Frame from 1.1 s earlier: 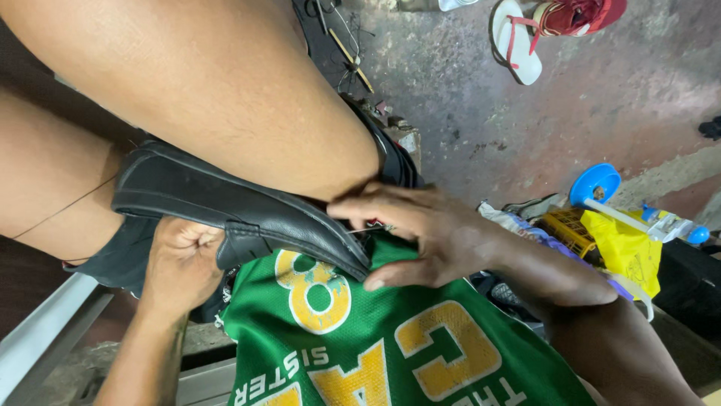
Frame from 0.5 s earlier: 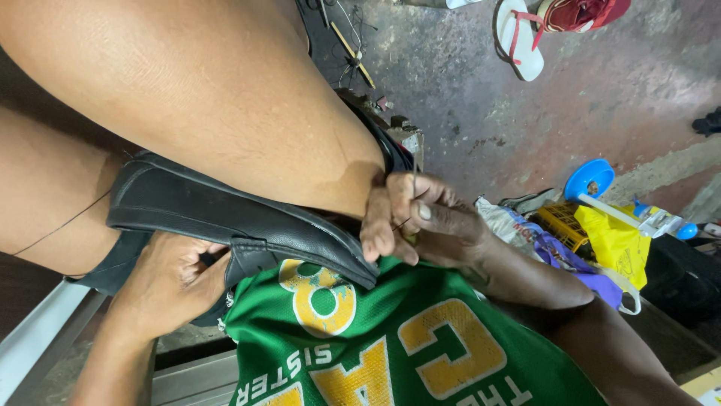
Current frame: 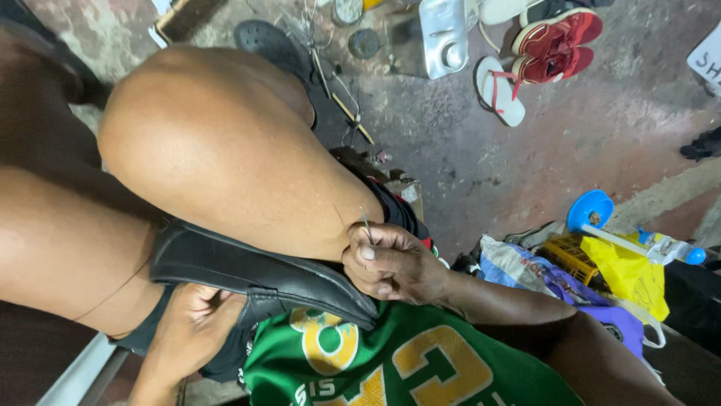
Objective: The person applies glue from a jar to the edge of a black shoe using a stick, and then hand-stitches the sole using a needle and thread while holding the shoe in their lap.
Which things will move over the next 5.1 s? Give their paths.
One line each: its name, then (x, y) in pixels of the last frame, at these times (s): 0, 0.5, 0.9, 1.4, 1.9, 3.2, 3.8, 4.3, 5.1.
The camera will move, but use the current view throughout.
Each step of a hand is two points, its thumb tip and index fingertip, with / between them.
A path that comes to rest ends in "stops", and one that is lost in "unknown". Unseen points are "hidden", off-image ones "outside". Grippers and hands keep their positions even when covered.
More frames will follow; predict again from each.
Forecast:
black leather shoe: (261, 277) (264, 267) (256, 275) (250, 260) (257, 255) (278, 239) (267, 235) (267, 237) (256, 254)
stitching awl needle: (370, 237) (367, 226) (438, 177) outside outside outside outside outside outside
black sewing thread: (341, 226) (335, 220) (381, 234) (365, 145) (373, 113) (367, 99) (354, 114) (347, 110) (316, 127)
left hand: (241, 295)/(247, 284) (258, 332)/(291, 275) (237, 326)/(272, 273) (234, 318)/(264, 263) (244, 308)/(270, 254) (266, 291)/(292, 239) (272, 289)/(284, 234) (276, 289)/(286, 235) (253, 308)/(270, 250)
right hand: (362, 249)/(381, 261) (362, 239)/(372, 251) (408, 180)/(417, 187) outside outside outside outside outside outside

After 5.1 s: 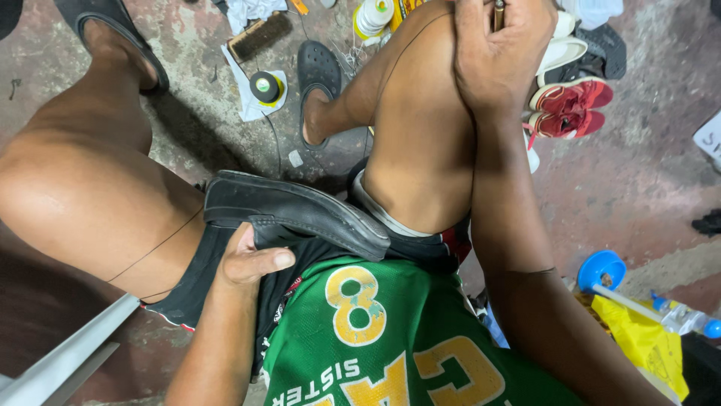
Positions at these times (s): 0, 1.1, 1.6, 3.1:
black leather shoe: (295, 213) (275, 223) (279, 221) (271, 201)
stitching awl needle: (498, 15) (355, 208) (430, 217) (352, 193)
black sewing thread: (375, 107) (158, 245) (146, 258) (167, 251)
left hand: (283, 261)/(307, 213) (258, 263)/(273, 190) (266, 271)/(282, 191) (290, 245)/(291, 203)
right hand: outside/(478, 12) (336, 234)/(328, 223) (388, 224)/(375, 211) (356, 222)/(354, 214)

